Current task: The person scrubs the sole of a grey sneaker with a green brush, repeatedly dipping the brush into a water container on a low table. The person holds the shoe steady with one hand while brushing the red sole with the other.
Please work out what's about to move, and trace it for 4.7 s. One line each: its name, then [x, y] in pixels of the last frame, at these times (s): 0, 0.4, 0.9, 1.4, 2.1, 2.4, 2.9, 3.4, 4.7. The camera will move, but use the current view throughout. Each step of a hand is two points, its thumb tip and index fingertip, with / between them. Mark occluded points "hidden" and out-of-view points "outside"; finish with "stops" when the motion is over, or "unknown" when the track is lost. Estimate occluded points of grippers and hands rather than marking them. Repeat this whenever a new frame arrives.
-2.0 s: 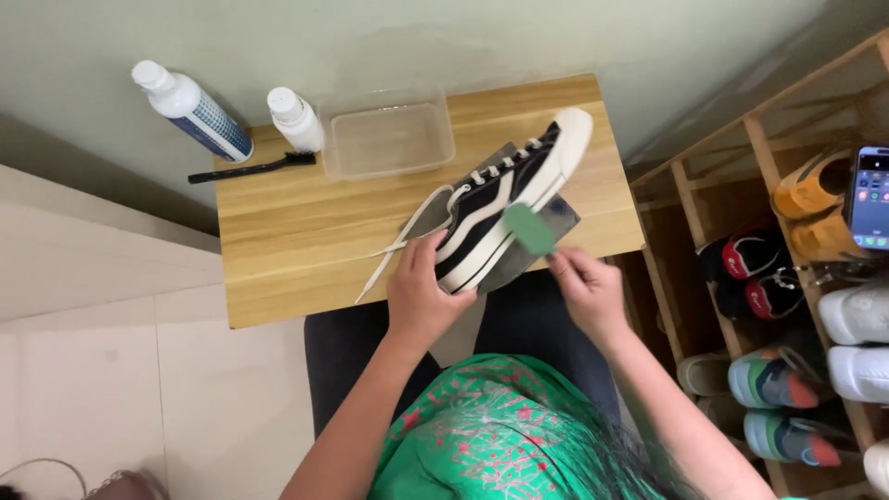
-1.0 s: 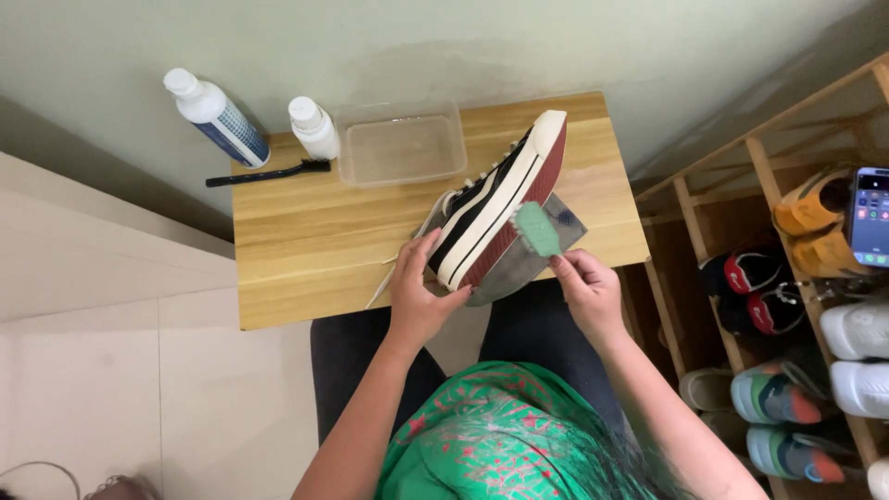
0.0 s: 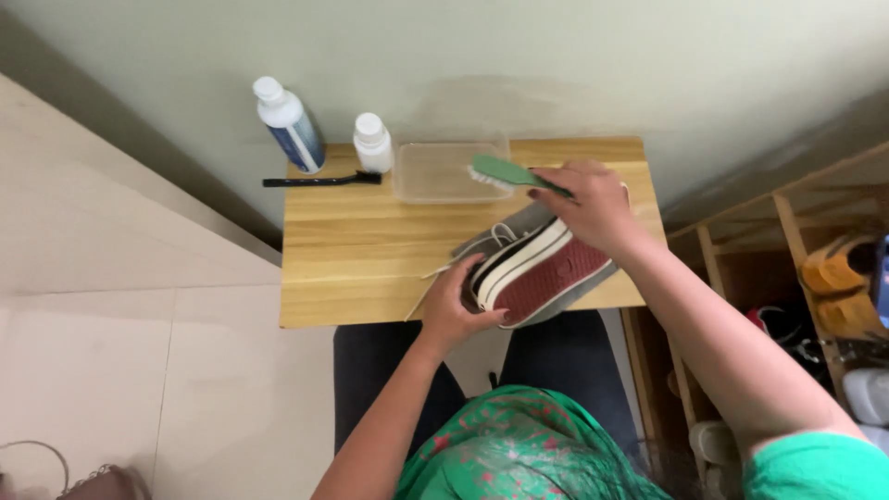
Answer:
green scrubbing brush: [517, 175] [445, 158] [486, 156] [446, 155] [456, 150] [481, 153] [497, 162] [494, 167] [509, 166]
right hand: [536, 192]/[533, 174] [464, 164]/[455, 151] [508, 161]/[500, 154] [465, 158]/[457, 150] [478, 152]/[467, 145] [502, 155]/[492, 156] [521, 166]/[512, 156] [522, 175]/[517, 161] [537, 178]/[535, 163]

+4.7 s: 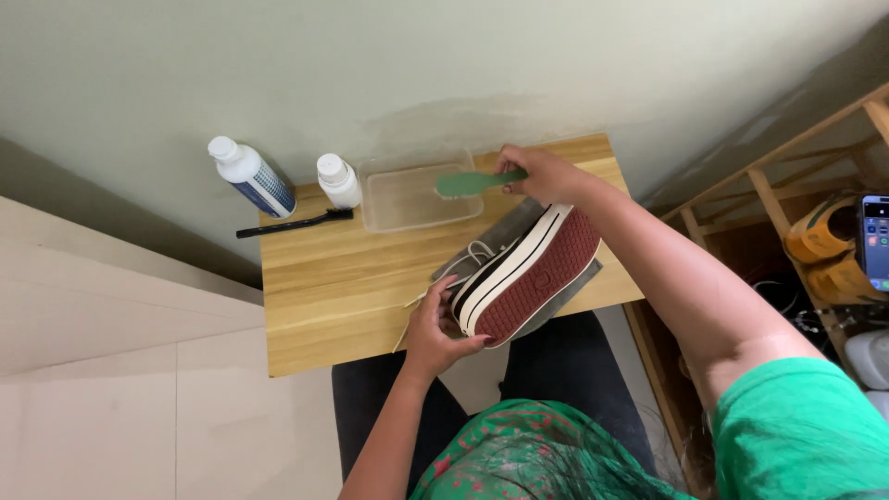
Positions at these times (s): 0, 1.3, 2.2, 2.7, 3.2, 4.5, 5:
green scrubbing brush: [475, 182] [576, 249] [558, 279] [557, 285] [577, 266] [573, 247] [589, 232]
right hand: [504, 190]/[500, 176] [582, 277]/[585, 266] [571, 313]/[570, 321] [568, 318]/[567, 327] [587, 298]/[582, 307] [582, 283]/[581, 292] [594, 267]/[594, 269]

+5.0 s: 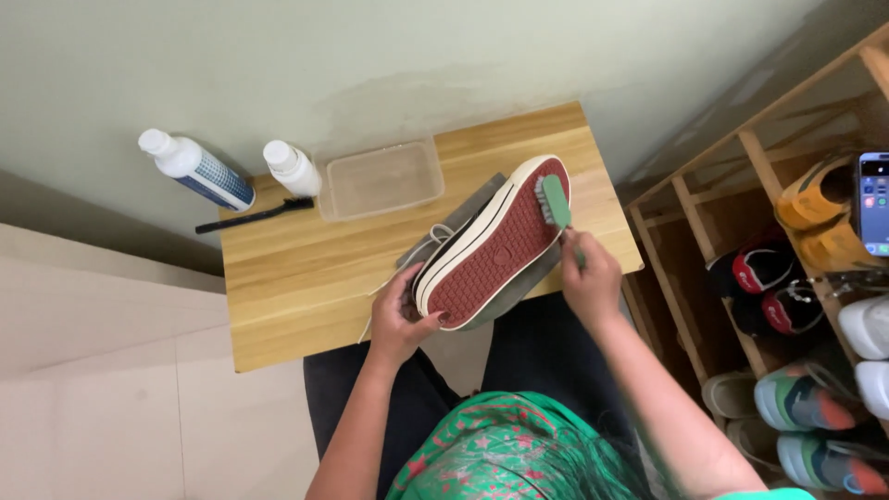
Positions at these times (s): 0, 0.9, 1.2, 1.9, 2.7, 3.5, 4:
green scrubbing brush: [557, 210] [563, 218] [561, 220] [562, 220] [563, 222] [570, 198] [581, 188]
left hand: [449, 315]/[422, 265] [319, 489]/[330, 481] [317, 432]/[323, 437] [282, 323]/[271, 321] [444, 325]/[406, 277] [468, 326]/[433, 269] [467, 322]/[439, 268]
right hand: [563, 246]/[563, 249] [565, 252]/[565, 244] [567, 251]/[565, 242] [567, 254]/[567, 245] [568, 254]/[572, 243] [579, 227]/[578, 216] [589, 216]/[585, 206]

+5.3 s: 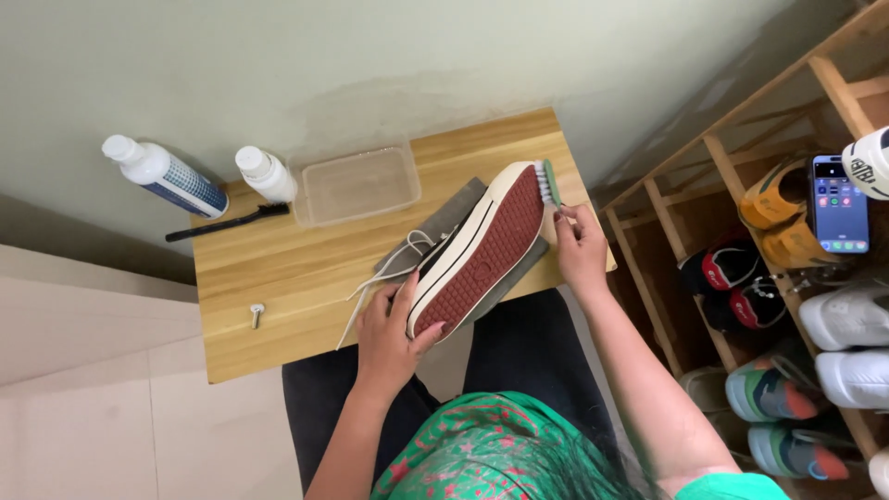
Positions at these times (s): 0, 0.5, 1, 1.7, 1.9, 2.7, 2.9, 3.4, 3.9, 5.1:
green scrubbing brush: [550, 190] [546, 201] [528, 232] [512, 262] [532, 248] [541, 215] [552, 197] [553, 193] [553, 202] [514, 232]
right hand: [558, 219]/[554, 210] [550, 236]/[547, 226] [537, 265]/[536, 269] [535, 287]/[534, 294] [540, 286]/[538, 288] [552, 246]/[548, 235] [553, 225]/[549, 213] [556, 222]/[551, 210] [556, 232]/[550, 219] [526, 265]/[525, 263]

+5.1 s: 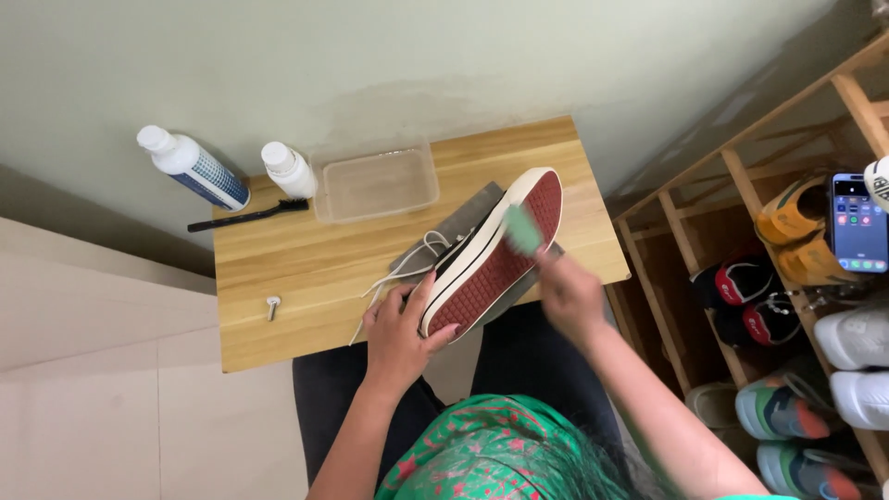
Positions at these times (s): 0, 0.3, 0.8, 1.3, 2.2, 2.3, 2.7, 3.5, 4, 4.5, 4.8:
green scrubbing brush: [528, 236] [508, 274] [528, 262] [529, 279] [544, 260] [519, 274] [546, 249] [551, 218] [559, 200] [546, 220] [548, 221]
right hand: [539, 269]/[538, 267] [533, 291]/[534, 298] [539, 301]/[535, 303] [542, 316]/[536, 305] [554, 295]/[553, 297] [547, 299]/[546, 303] [554, 282]/[551, 282] [567, 247]/[561, 240] [566, 228]/[563, 218] [560, 254]/[556, 239] [562, 255]/[558, 243]

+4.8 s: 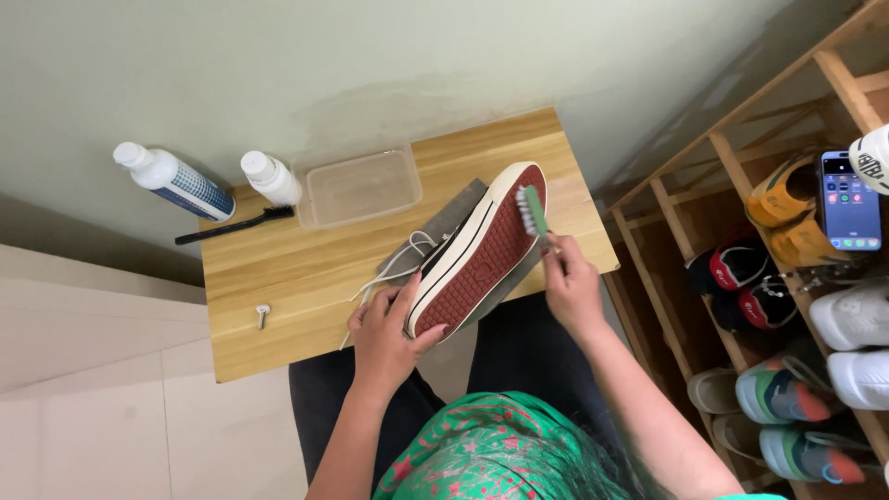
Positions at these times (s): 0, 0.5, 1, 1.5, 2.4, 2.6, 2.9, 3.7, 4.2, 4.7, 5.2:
green scrubbing brush: [535, 218] [539, 224] [553, 223] [550, 208] [549, 231] [518, 245] [519, 249] [549, 226] [544, 229] [523, 227] [545, 201]
right hand: [551, 252]/[546, 239] [554, 253]/[553, 242] [559, 252]/[557, 240] [560, 243]/[554, 230] [552, 262]/[549, 259] [538, 275]/[532, 271] [542, 276]/[535, 276] [556, 260]/[551, 248] [552, 260]/[549, 253] [541, 261]/[536, 254] [551, 234]/[547, 222]

